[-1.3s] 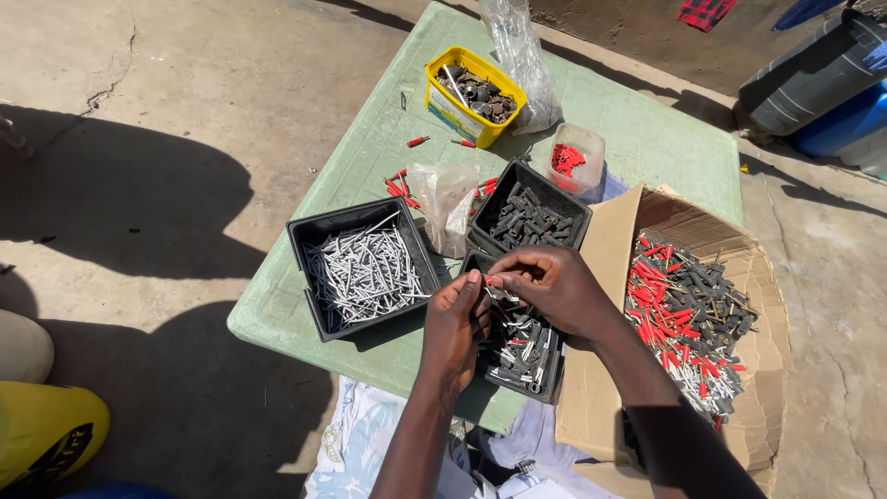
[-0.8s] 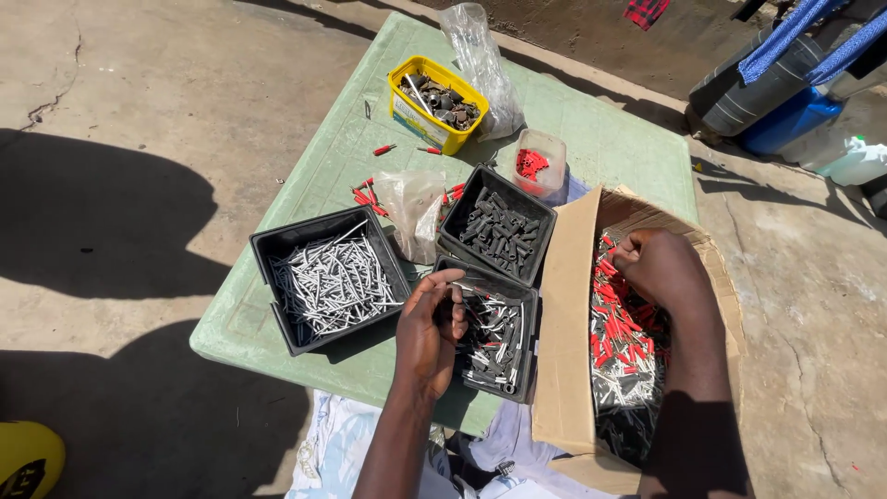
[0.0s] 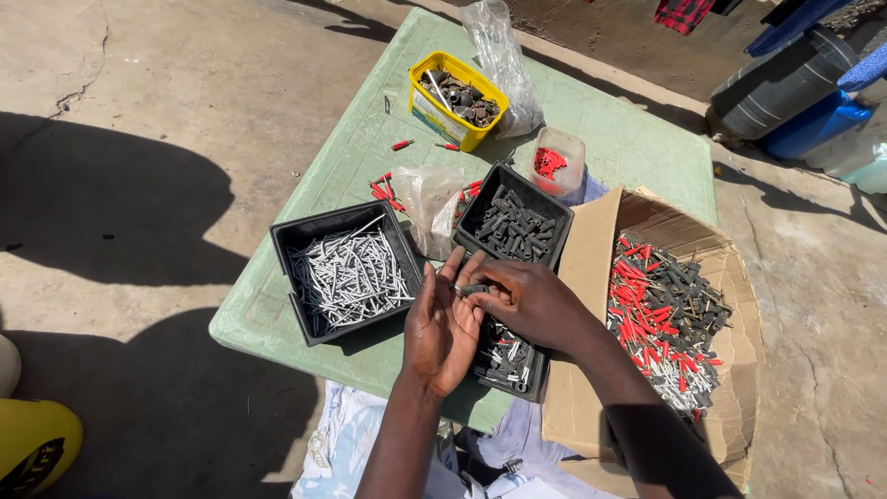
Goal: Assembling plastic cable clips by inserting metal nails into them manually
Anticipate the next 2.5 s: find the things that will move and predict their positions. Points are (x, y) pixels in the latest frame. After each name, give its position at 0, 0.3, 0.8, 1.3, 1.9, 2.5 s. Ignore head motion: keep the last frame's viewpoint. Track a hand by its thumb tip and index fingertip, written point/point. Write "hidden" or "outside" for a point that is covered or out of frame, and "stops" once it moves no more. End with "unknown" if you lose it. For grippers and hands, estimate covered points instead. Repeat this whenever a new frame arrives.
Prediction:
black plastic clip sleeve: (474, 290) (551, 229) hidden hidden hidden hidden
bunch of nails with black clips: hidden hidden hidden (477, 282) (489, 266) (482, 275)
left hand: (429, 267)/(464, 247) (426, 265)/(463, 246) (426, 264)/(449, 241) (432, 265)/(459, 248) (456, 269)/(453, 243) (464, 272)/(478, 269)
right hand: (472, 294)/(469, 274) (541, 227)/(535, 207) (496, 306)/(490, 283) (486, 330)/(486, 309) (505, 275)/(501, 260) (491, 277)/(474, 266)

